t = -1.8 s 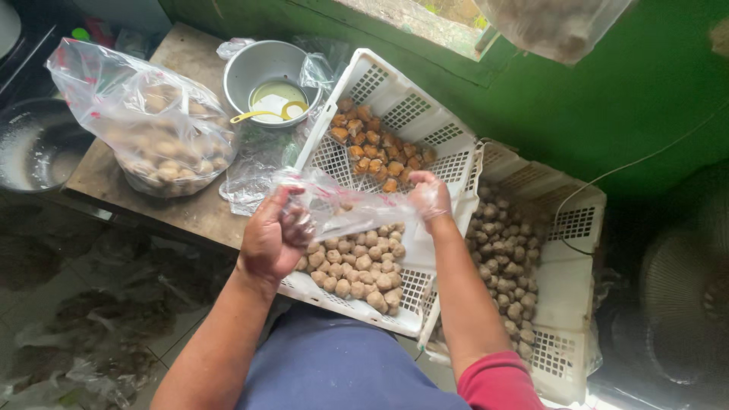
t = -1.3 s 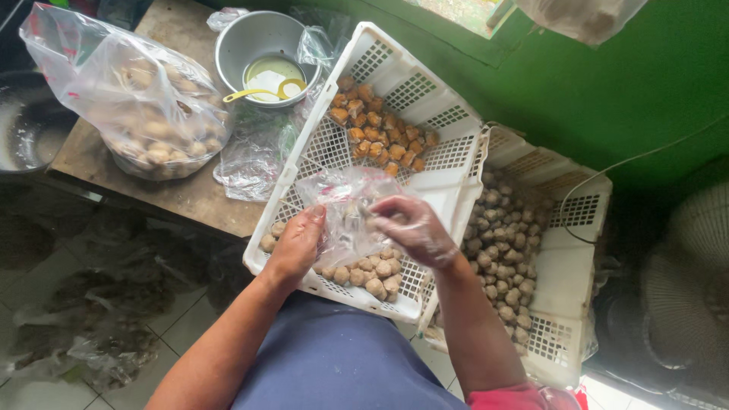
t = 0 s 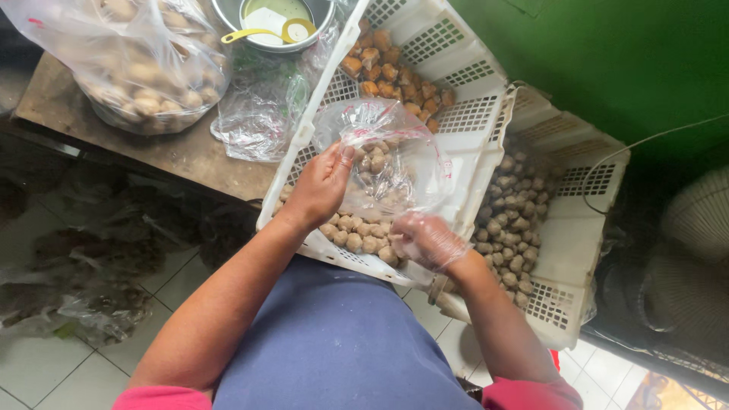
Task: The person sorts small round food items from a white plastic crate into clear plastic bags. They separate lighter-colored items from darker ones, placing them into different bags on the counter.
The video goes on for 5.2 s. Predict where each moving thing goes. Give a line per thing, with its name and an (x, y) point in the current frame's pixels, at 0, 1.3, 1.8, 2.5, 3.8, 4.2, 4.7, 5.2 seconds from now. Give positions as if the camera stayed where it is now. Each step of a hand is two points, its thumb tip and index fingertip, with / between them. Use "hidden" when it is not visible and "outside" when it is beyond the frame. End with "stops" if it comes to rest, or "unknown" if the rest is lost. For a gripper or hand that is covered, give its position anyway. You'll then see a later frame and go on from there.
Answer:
left hand: (350, 150)/(359, 141) (336, 144)/(351, 151) (334, 142)/(347, 153) (321, 145)/(334, 157) (361, 150)/(379, 153) (347, 141)/(363, 146) (322, 144)/(339, 143) (333, 145)/(351, 142)
right hand: (401, 241)/(395, 231) (399, 207)/(402, 193) (378, 242)/(377, 243) (393, 233)/(387, 218) (372, 230)/(370, 215) (380, 229)/(379, 203) (379, 241)/(365, 222) (382, 226)/(376, 202)

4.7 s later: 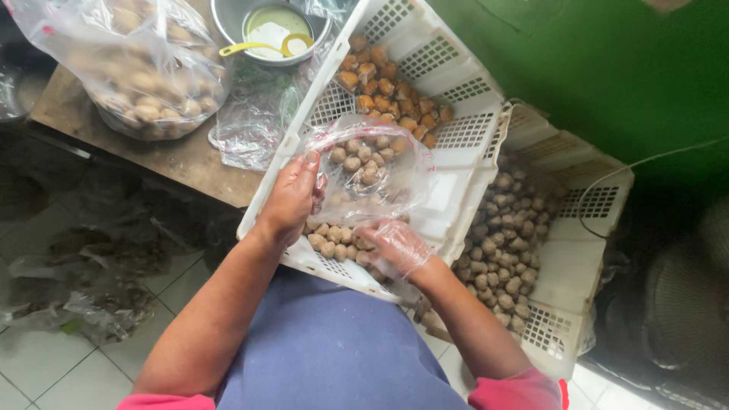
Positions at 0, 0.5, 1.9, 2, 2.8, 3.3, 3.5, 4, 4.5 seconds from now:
right hand: (372, 254)/(359, 234) (371, 239)/(367, 215) (386, 247)/(375, 238) (388, 247)/(377, 239) (396, 245)/(391, 235) (399, 218)/(406, 208) (403, 234)/(405, 231) (389, 217)/(393, 204) (395, 254)/(388, 244)

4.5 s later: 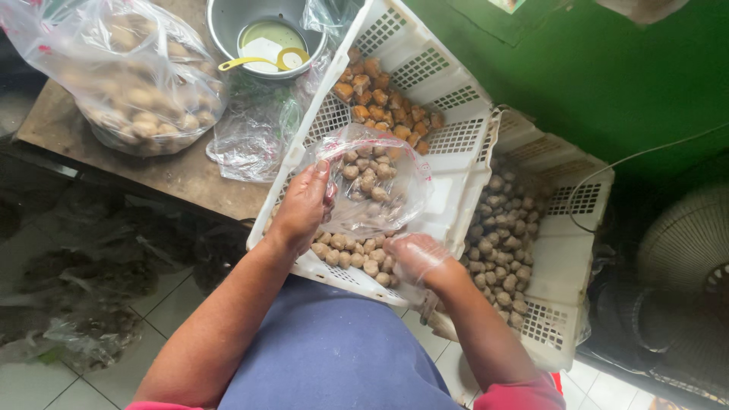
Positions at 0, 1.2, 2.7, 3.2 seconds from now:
left hand: (324, 163)/(340, 170) (325, 163)/(336, 174) (327, 153)/(339, 163) (317, 143)/(330, 155)
right hand: (395, 259)/(387, 250) (382, 270)/(384, 254) (361, 248)/(356, 233) (391, 221)/(389, 215)

